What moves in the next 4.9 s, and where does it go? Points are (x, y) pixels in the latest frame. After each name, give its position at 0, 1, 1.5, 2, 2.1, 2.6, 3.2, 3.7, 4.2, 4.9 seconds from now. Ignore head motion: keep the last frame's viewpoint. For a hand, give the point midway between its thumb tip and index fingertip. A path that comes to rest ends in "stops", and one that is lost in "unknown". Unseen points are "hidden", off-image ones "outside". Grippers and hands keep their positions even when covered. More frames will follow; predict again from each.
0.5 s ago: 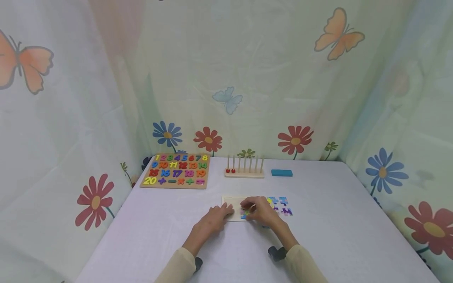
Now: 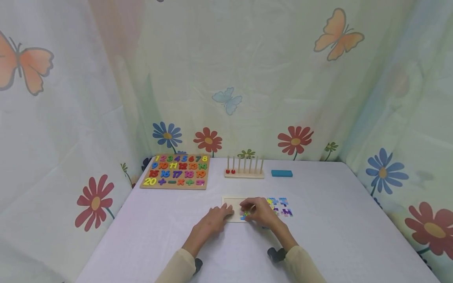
blue and green jigsaw piece: (245, 215) (242, 215) (242, 216) (256, 210) (260, 209) (278, 208) (293, 216) (295, 223) stops
right hand: (252, 213) (252, 213) (252, 214) (264, 208) (270, 207) (287, 206) (303, 213) (306, 221) (303, 224) (302, 224)

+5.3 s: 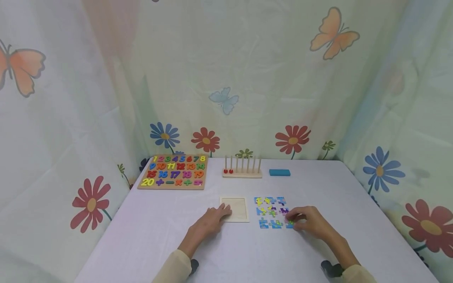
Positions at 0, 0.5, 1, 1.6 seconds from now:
right hand: (298, 223) (298, 223) (298, 222) (292, 214)

